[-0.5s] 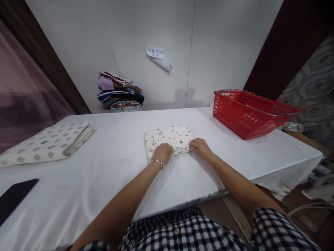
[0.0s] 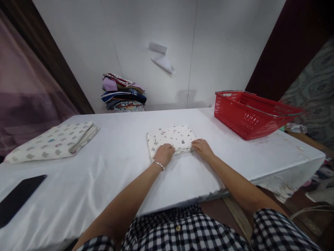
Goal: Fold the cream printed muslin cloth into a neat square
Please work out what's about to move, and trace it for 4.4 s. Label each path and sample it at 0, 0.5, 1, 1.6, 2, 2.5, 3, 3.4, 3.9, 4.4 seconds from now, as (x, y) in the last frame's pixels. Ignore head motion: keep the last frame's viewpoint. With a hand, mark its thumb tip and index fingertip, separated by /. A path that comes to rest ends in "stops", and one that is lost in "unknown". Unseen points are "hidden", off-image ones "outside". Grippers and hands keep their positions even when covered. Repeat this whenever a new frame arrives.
left hand: (174, 150)/(174, 152) (179, 147)/(178, 150) (180, 148)/(179, 151) (160, 155)/(163, 155) (154, 151)/(154, 152) (154, 151)/(151, 155) (155, 152)/(151, 156) (154, 152)/(151, 156) (154, 151)/(151, 156) (155, 153)/(151, 153)
right hand: (193, 146)/(191, 146) (188, 145)/(186, 146) (189, 145)/(188, 148) (195, 147)/(191, 146) (201, 138)/(200, 140) (197, 137)/(200, 141) (197, 142)/(199, 143) (200, 141)/(201, 142) (198, 144)/(201, 146) (198, 144)/(201, 147)

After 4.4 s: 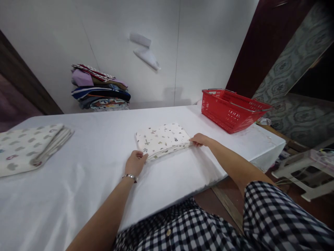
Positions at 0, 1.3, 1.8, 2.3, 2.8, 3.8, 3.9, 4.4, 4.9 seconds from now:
cream muslin cloth with small prints: (163, 140) (162, 141) (162, 140) (164, 141) (164, 140) (166, 141) (167, 141) (164, 142) (145, 136)
left hand: (147, 154)/(142, 155) (147, 154)/(142, 154) (147, 154)/(142, 154) (145, 154)/(144, 156) (149, 158)/(146, 156) (139, 141)/(138, 142) (140, 137)/(137, 136) (141, 129)/(139, 127) (142, 132)/(139, 127)
right hand: (189, 141)/(193, 143) (188, 138)/(191, 140) (188, 141)/(192, 143) (188, 140)/(191, 139) (189, 140)/(192, 140) (190, 142)/(192, 142) (190, 142)/(192, 142) (187, 141)/(188, 138) (168, 143)/(169, 137)

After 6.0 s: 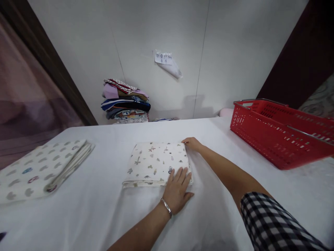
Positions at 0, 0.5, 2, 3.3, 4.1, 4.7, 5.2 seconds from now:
cream muslin cloth with small prints: (159, 163) (159, 163) (158, 163) (157, 165) (158, 167) (159, 166) (157, 171)
left hand: (193, 194)/(193, 174) (191, 193)/(193, 175) (192, 194)/(193, 176) (192, 200)/(193, 184) (130, 184)/(131, 175) (129, 181)/(132, 174) (129, 185)/(131, 174)
right hand: (185, 144)/(181, 143) (187, 144)/(183, 143) (184, 145)/(186, 150) (174, 161)/(178, 151) (172, 181)/(172, 167) (172, 189)/(170, 172) (158, 187)/(157, 173)

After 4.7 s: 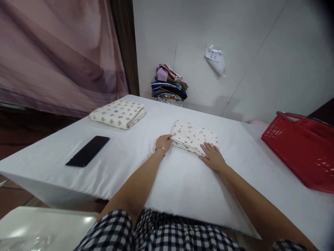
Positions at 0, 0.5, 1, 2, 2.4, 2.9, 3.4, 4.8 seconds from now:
right hand: (201, 157)/(200, 146) (194, 149)/(193, 141) (179, 140)/(178, 142) (179, 140)/(178, 142) (176, 142)/(176, 143) (176, 142)/(176, 143) (173, 139)/(174, 141) (174, 139)/(174, 142)

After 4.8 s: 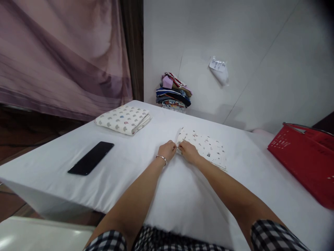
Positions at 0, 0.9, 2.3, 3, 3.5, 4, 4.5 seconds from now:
left hand: (175, 147)/(176, 149) (176, 150)/(177, 148) (180, 150)/(183, 150) (180, 153)/(184, 146) (179, 150)/(181, 145) stops
right hand: (180, 147)/(180, 150) (180, 148)/(178, 150) (197, 154)/(193, 155) (196, 160)/(193, 155) stops

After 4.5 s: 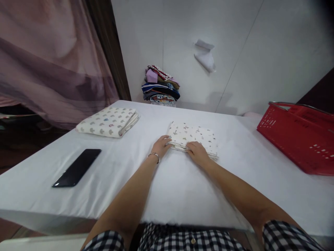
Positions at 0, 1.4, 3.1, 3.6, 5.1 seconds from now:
right hand: (187, 150)/(185, 147) (223, 151)/(223, 156) (214, 150)/(220, 154) stops

